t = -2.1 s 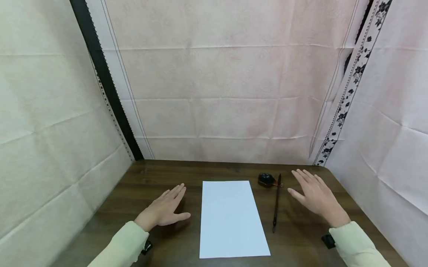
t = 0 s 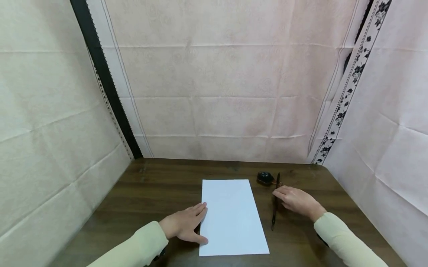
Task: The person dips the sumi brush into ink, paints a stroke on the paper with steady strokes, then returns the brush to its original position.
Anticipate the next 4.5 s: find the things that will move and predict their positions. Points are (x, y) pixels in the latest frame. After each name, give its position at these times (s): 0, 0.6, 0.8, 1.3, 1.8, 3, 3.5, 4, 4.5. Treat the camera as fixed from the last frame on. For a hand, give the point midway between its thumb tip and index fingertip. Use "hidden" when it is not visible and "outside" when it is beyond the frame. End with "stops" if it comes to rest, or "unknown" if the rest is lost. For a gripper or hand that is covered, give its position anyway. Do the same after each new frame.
dark sumi brush: (276, 200) (276, 200) (275, 200) (274, 200) (276, 195) (288, 155) (289, 151) (290, 156) (290, 163)
right hand: (277, 198) (274, 196) (274, 196) (273, 197) (276, 192) (280, 159) (282, 150) (284, 154) (283, 163)

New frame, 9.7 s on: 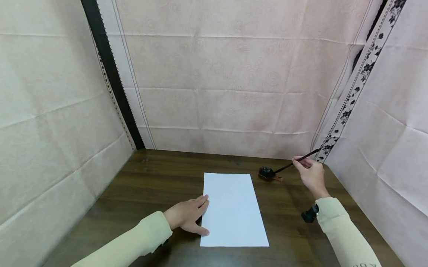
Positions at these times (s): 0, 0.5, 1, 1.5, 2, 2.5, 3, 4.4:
dark sumi brush: (296, 162) (296, 160) (296, 162) (295, 163) (296, 161) (296, 154) (286, 151) (237, 172)
right hand: (292, 159) (290, 158) (292, 160) (290, 161) (292, 159) (291, 153) (280, 150) (232, 172)

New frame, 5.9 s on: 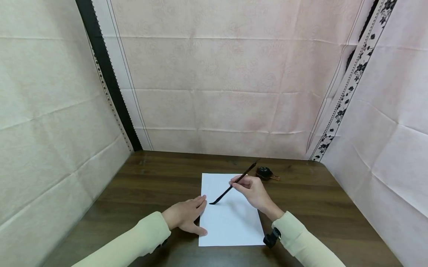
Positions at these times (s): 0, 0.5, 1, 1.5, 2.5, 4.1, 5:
dark sumi brush: (235, 182) (238, 183) (242, 184) (247, 184) (257, 180) (277, 151) (277, 170)
right hand: (229, 184) (232, 184) (238, 185) (243, 184) (251, 184) (270, 152) (274, 171)

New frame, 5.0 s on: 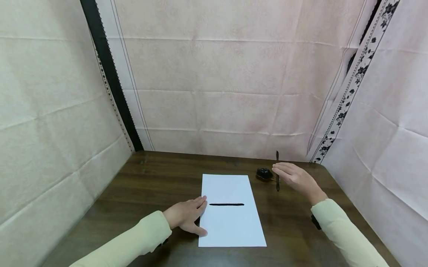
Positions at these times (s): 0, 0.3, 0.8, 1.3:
dark sumi brush: (278, 171) (278, 176) (280, 184) (278, 189)
right hand: (275, 172) (277, 177) (280, 185) (277, 189)

